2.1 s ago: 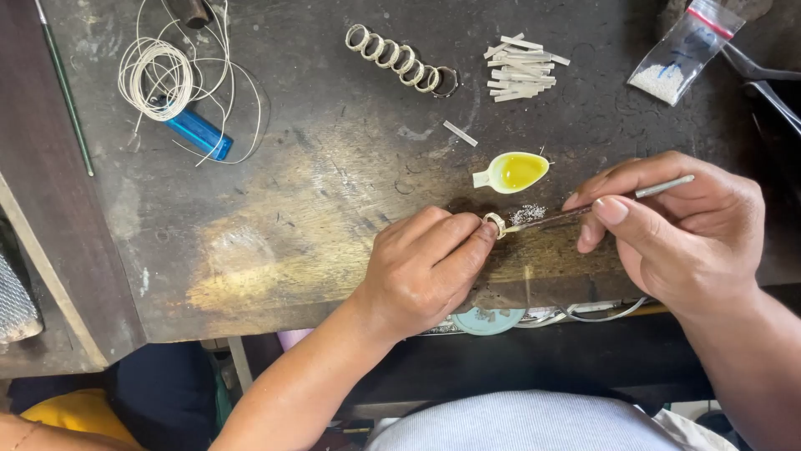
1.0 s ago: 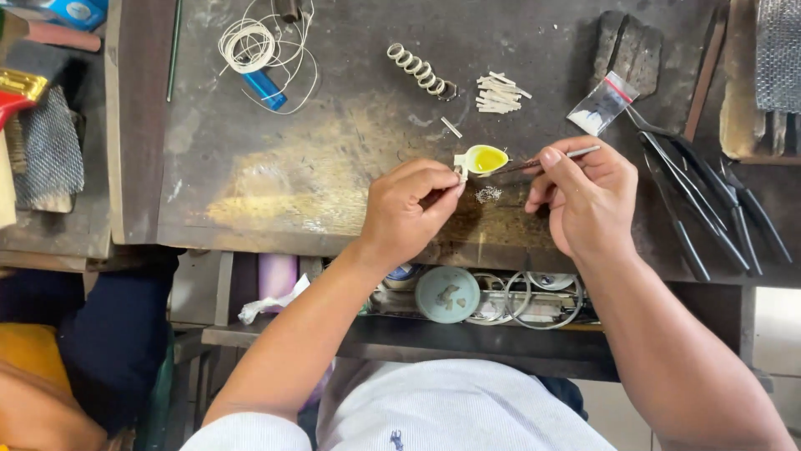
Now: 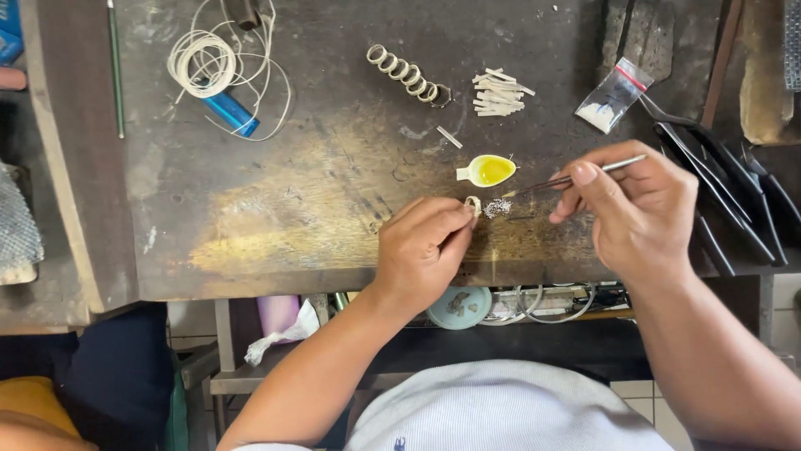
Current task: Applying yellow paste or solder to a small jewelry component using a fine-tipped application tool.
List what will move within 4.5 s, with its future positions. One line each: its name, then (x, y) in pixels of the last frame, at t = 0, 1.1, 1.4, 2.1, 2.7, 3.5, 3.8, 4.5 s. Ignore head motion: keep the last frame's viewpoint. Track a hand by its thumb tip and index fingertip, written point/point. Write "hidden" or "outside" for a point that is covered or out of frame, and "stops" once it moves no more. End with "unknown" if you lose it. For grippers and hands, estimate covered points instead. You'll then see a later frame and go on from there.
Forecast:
fine-tipped brown and silver brush: (576, 177) (568, 178) (568, 187) (554, 195) (554, 195) (554, 195) (554, 194) (566, 192)
right hand: (575, 168)/(571, 171) (562, 166)/(563, 176) (575, 179)/(569, 182) (556, 196)/(555, 186) (555, 197)/(556, 186) (558, 196)/(557, 191) (558, 196)/(555, 189) (574, 187)/(570, 191)

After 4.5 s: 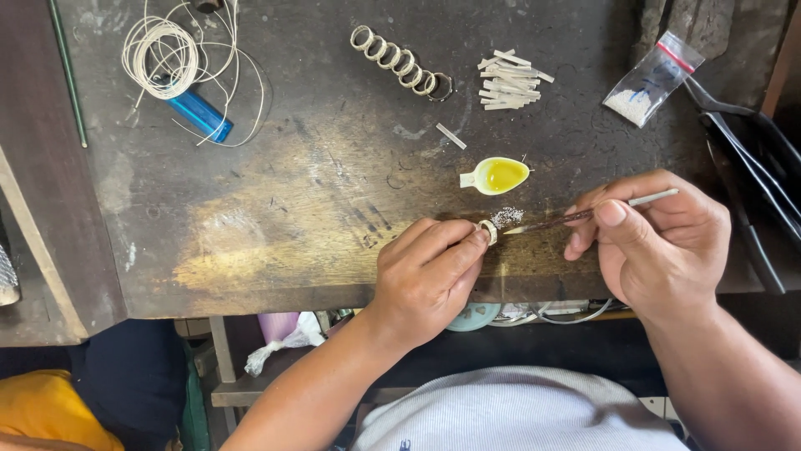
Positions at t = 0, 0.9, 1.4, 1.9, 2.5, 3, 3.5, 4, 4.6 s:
small silver ring: (487, 232) (477, 242) (477, 239) (475, 231) (465, 236) (457, 234) (465, 227) stops
fine-tipped brown and silver brush: (591, 212) (598, 205) (592, 209) (594, 209) (593, 209) (591, 208) (598, 182) (582, 172) (587, 174)
left hand: (485, 237)/(485, 242) (478, 256)/(473, 254) (479, 252)/(478, 250) (472, 244)/(471, 241) (458, 237)/(463, 228) (452, 232)/(459, 227) (457, 225)/(463, 231) (455, 218)/(457, 223) (456, 219)/(456, 229)
right hand: (601, 209)/(596, 209) (610, 197)/(604, 204) (608, 199)/(605, 204) (609, 200)/(604, 205) (606, 201)/(599, 205) (604, 197)/(598, 204) (611, 177)/(603, 178) (590, 167)/(590, 170) (596, 166)/(593, 174)

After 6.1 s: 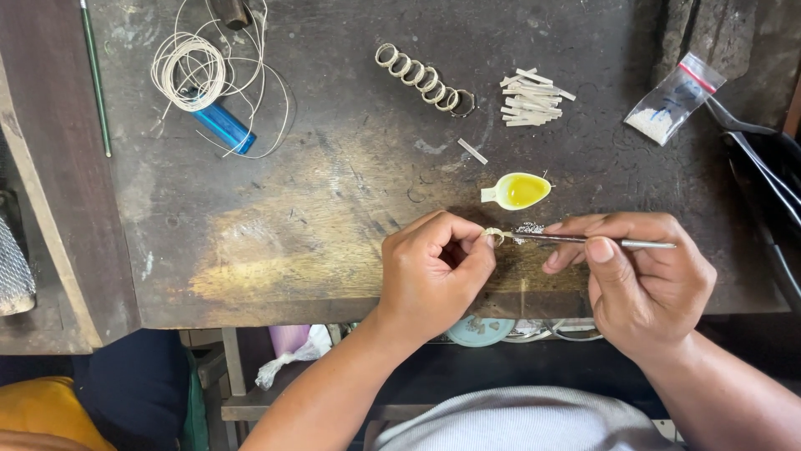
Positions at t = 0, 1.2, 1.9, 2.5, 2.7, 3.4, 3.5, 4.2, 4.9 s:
small silver ring: (493, 237) (494, 238) (491, 235) (492, 235) (492, 235) (493, 235) (494, 235) (497, 240) (496, 253)
fine-tipped brown and silver brush: (588, 239) (616, 194) (596, 234) (589, 236) (590, 237) (587, 240) (587, 240) (628, 215) (615, 208)
right hand: (595, 243)/(595, 235) (620, 190)/(626, 193) (604, 236)/(604, 224) (595, 236)/(598, 227) (598, 238)/(597, 231) (592, 244)/(597, 234) (591, 241)/(595, 235) (634, 207)/(631, 211) (610, 200)/(612, 209)

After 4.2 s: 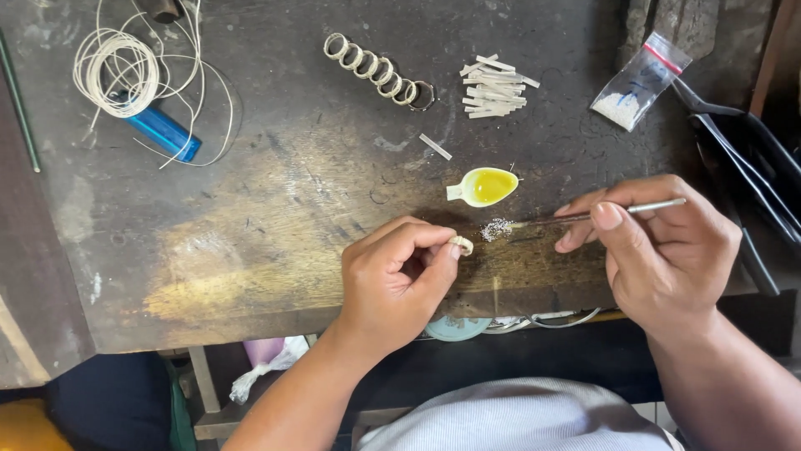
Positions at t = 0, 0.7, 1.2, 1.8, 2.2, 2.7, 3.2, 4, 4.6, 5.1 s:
fine-tipped brown and silver brush: (596, 214) (583, 206) (581, 206) (584, 218) (564, 231) stops
right hand: (601, 206)/(598, 209) (578, 198)/(580, 206) (577, 195)/(576, 202) (594, 212)/(595, 208) (576, 230)/(568, 223) (565, 232)/(559, 220) (566, 232)/(560, 221) stops

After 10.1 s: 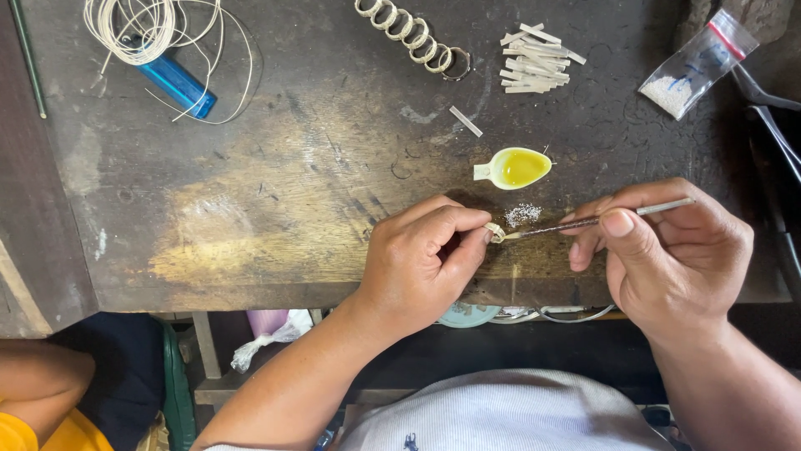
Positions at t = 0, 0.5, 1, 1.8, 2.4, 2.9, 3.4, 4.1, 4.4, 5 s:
fine-tipped brown and silver brush: (598, 218) (600, 219) (600, 219) (628, 193) (632, 194) (608, 219) (600, 221) stops
right hand: (611, 219)/(604, 214) (610, 217)/(605, 216) (613, 217)/(605, 214) (630, 184)/(630, 190) (637, 182)/(636, 189) (621, 215)/(613, 213) (604, 218)/(606, 213) stops

